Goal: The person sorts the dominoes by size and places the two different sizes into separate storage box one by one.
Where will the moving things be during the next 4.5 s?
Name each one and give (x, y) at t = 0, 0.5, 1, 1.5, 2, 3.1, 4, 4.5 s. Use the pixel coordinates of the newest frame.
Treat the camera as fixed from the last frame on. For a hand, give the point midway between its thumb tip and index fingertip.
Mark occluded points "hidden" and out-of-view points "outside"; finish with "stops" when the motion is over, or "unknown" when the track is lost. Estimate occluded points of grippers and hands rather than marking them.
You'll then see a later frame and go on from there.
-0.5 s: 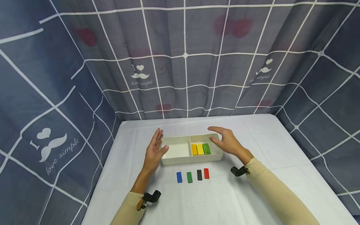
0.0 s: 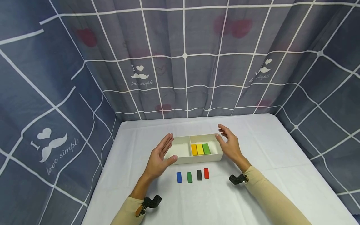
left hand: (172, 146) (180, 158) (180, 167) (180, 174) (178, 174) (178, 178) stops
right hand: (217, 130) (219, 134) (218, 136) stops

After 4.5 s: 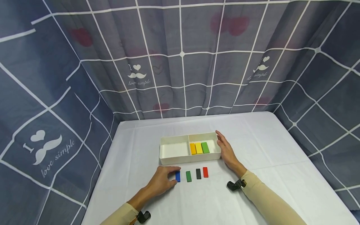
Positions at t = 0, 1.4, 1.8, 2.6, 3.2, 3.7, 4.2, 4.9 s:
small blue domino: (178, 177) (178, 163) (179, 153) (183, 147) (183, 147) (184, 148) stops
left hand: (178, 178) (177, 164) (178, 153) (183, 147) (183, 147) (184, 148) stops

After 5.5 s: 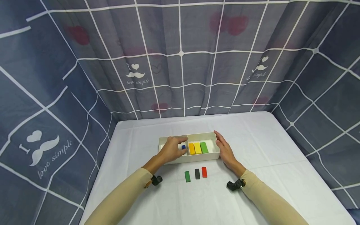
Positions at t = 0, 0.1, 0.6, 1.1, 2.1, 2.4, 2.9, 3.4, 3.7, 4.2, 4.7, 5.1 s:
left hand: (186, 145) (187, 146) (187, 152) (188, 160) (186, 173) (187, 176) (188, 177) (188, 178) (188, 178) (188, 178) (187, 177) (188, 173)

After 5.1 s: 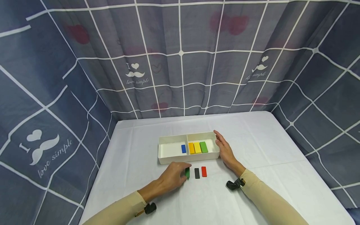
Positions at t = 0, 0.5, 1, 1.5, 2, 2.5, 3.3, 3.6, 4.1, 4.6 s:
small dark green domino: (187, 173) (185, 163) (181, 154) (179, 148) (178, 146) (178, 146) (178, 148) stops
left hand: (187, 173) (186, 164) (181, 155) (178, 149) (178, 147) (178, 146) (178, 148) (179, 149) (180, 148) (184, 145)

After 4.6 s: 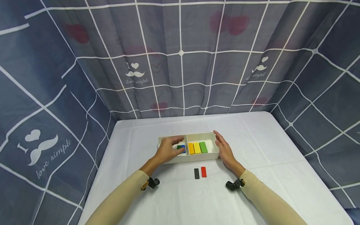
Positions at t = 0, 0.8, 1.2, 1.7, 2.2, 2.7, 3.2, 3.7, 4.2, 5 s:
small black domino: (196, 174) (196, 174) (196, 174) (196, 174) (196, 174) (197, 173) (197, 172) (196, 164) (186, 152) (173, 145)
left hand: (183, 145) (195, 163) (195, 169) (195, 173) (196, 175) (198, 175) (198, 174) (196, 166) (184, 154) (172, 146)

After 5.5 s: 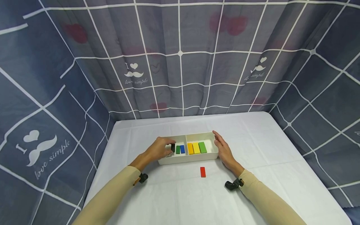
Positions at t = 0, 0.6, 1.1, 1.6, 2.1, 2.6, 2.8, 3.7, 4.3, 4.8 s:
left hand: (173, 148) (173, 150) (176, 151) (178, 151) (181, 146) (190, 146) (193, 149) (200, 166) (201, 169) (202, 172)

